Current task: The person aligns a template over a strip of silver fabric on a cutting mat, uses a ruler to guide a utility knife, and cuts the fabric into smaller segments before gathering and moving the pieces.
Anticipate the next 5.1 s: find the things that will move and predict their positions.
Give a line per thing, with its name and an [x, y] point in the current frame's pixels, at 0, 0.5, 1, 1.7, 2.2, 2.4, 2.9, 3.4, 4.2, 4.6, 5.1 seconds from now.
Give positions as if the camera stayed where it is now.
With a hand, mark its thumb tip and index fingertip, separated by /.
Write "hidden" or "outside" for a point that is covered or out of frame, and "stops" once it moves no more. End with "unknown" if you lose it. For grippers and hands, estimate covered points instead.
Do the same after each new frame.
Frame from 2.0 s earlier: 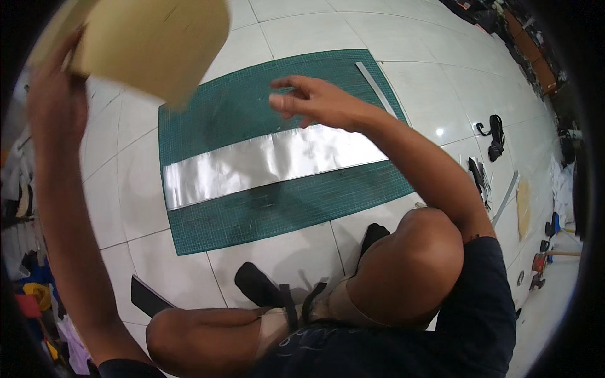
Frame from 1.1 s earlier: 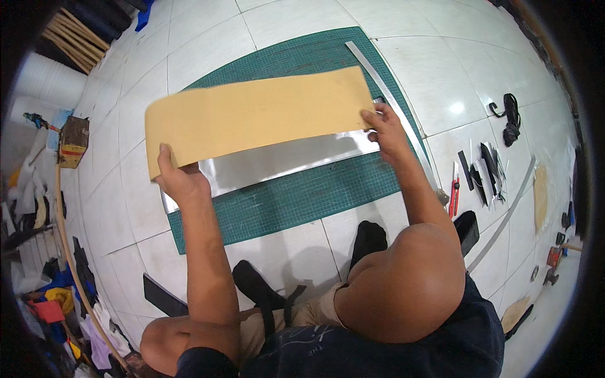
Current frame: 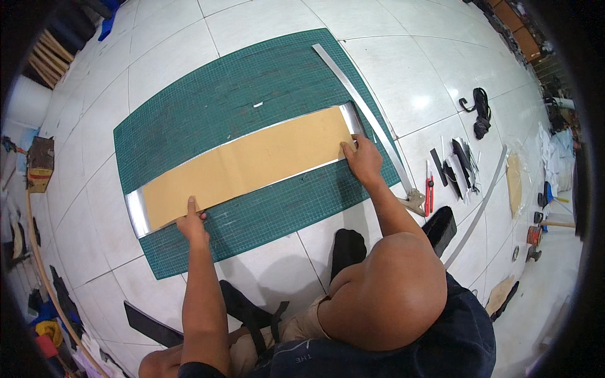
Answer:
tan cardboard template: [248, 163] [234, 168] [239, 168] [242, 164] [247, 161] stops
large metal bulldog clip: [414, 201] [414, 201] [414, 201] [414, 201] [414, 201] [414, 201] [411, 204] [323, 214] [274, 180] [248, 188] [247, 185]
left hand: [190, 197]/[189, 199] [186, 195]/[187, 196] [182, 204]/[187, 207] [234, 197]/[227, 172] [229, 199]/[229, 171] [231, 199]/[235, 171] [232, 196]/[235, 174] [229, 197]/[233, 172] [228, 200]/[233, 171] [228, 199]/[232, 172] [227, 195]/[227, 167]
right hand: [344, 144]/[353, 137] [345, 141]/[354, 132] [347, 143]/[356, 135] [343, 144]/[353, 136] [342, 142]/[348, 137] [352, 143]/[360, 137] [415, 208]/[417, 194] [336, 209]/[340, 204] [285, 184]/[283, 193] [253, 194]/[256, 202] [330, 184]/[339, 181]

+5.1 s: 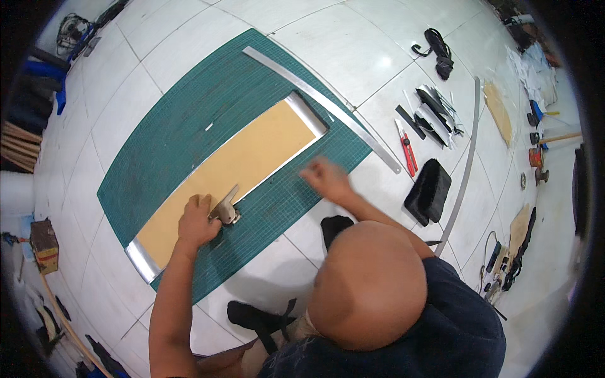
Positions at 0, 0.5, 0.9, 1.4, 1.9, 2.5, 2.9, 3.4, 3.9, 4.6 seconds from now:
steel ruler: [326, 102] [313, 96] [310, 107] [298, 117] [301, 116] [302, 118] stops
left hand: [210, 220]/[202, 194] [289, 152]/[277, 129] [290, 150]/[280, 126] [298, 144]/[283, 118] [306, 140]/[283, 108] [311, 136]/[282, 104] unknown
right hand: [300, 177]/[310, 171] [366, 152]/[374, 145] [367, 174]/[370, 175] [356, 182]/[359, 183] [350, 190]/[358, 176] [350, 190]/[356, 175] [351, 190]/[356, 175] [351, 190]/[356, 175] [352, 188]/[360, 171] [392, 141]/[399, 138]

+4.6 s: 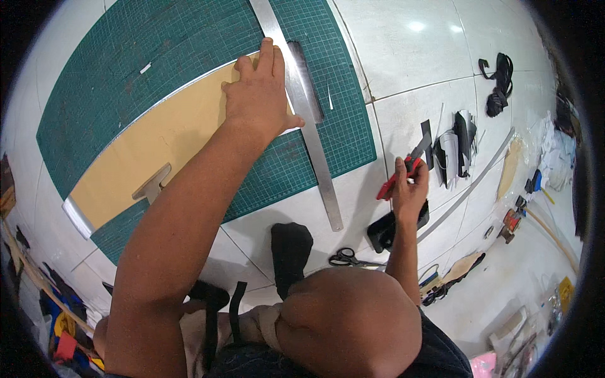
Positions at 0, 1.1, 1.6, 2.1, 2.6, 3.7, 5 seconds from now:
red utility knife: [405, 170] [301, 71] [330, 157] [318, 89] [299, 71] [300, 72] [304, 77]
left hand: [293, 120]/[269, 51] [287, 110]/[274, 56] [295, 126]/[273, 53] [293, 123]/[272, 55] [283, 111]/[274, 55] [287, 105]/[272, 55] [290, 117]/[273, 55]
right hand: [397, 162]/[407, 159] [303, 96]/[314, 92] [331, 178]/[339, 173] [315, 118]/[327, 113] [302, 95]/[312, 91] [297, 95]/[309, 94] [303, 105]/[314, 101]

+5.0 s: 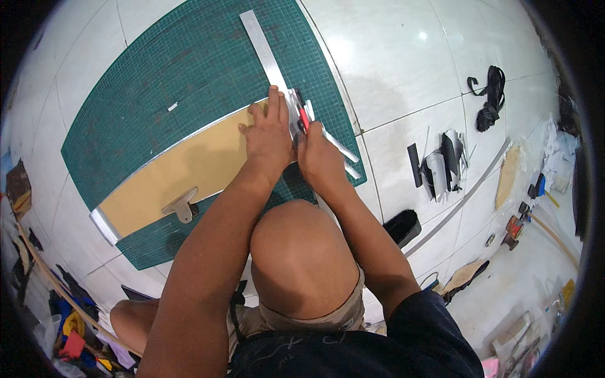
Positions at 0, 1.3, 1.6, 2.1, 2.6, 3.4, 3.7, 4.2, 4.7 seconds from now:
red utility knife: [303, 117] [325, 158] [301, 117] [310, 138] [322, 154] [314, 147] [371, 161] [428, 163] [353, 185]
bunch of silver fabric offcuts: [340, 151] [340, 151] [340, 151] [340, 151] [340, 151] [340, 151] [365, 151] [384, 150] [384, 150]
left hand: [294, 148]/[278, 96] [296, 156]/[275, 96] [288, 140]/[277, 96] [294, 150]/[277, 96] [295, 156]/[275, 96] [298, 156]/[276, 95] [295, 156]/[274, 95] [294, 156]/[272, 96] [265, 143]/[268, 110]
right hand: [303, 139]/[312, 136] [321, 176]/[331, 172] [301, 135]/[310, 133] [314, 160]/[320, 153] [321, 172]/[330, 167] [314, 163]/[325, 162] [350, 166]/[354, 161] [410, 160]/[415, 161] [334, 187]/[349, 188]

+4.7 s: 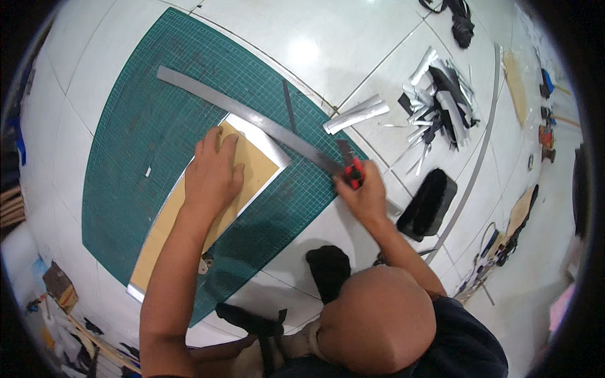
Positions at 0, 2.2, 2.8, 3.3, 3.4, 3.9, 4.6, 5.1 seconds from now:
tan cardboard template: [189, 210] [20, 241] [192, 240] [191, 230] stops
long silver fabric strip: [189, 212] [27, 242] [196, 236] [196, 225] stops
large metal bulldog clip: [204, 263] hidden [161, 237] stops
steel ruler: [260, 121] [338, 135] [338, 135] [331, 102] [335, 100] [334, 94] [256, 135] [260, 130]
red utility knife: [354, 170] hidden hidden [384, 168] stops
right hand: [338, 181]/[355, 176] [259, 104]/[266, 87] [253, 140]/[248, 120] [358, 183]/[370, 166] [364, 194]/[376, 179] [370, 189]/[381, 183] [331, 216]/[340, 199] [335, 213]/[344, 196]

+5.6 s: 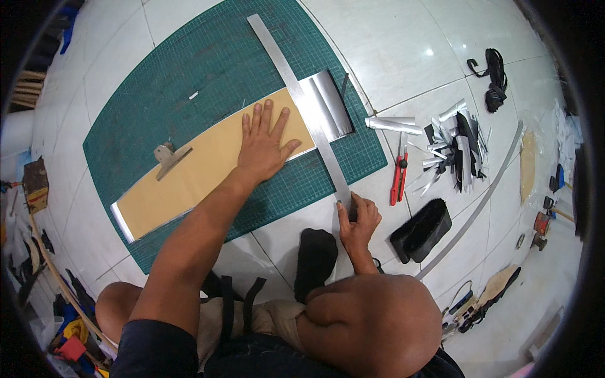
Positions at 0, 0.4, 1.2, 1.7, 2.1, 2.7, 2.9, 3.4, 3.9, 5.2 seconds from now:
red utility knife: [399, 173] [399, 173] [399, 173] [403, 164] [386, 147] [315, 100] [314, 100] [344, 170] [327, 115] [340, 156]
left hand: [296, 141]/[286, 108] [302, 140]/[287, 105] [313, 141]/[291, 90] [312, 140]/[290, 88] [313, 141]/[291, 88] [304, 126]/[292, 89] [303, 124]/[292, 90] [315, 146]/[292, 90] stops
right hand: [340, 207]/[353, 195] [339, 207]/[354, 195] [339, 207]/[353, 194] [396, 165]/[414, 154] [372, 152]/[386, 145] [318, 123]/[326, 118] [318, 125]/[326, 117] [346, 194]/[354, 185] [327, 143]/[336, 137] [347, 181]/[353, 175]

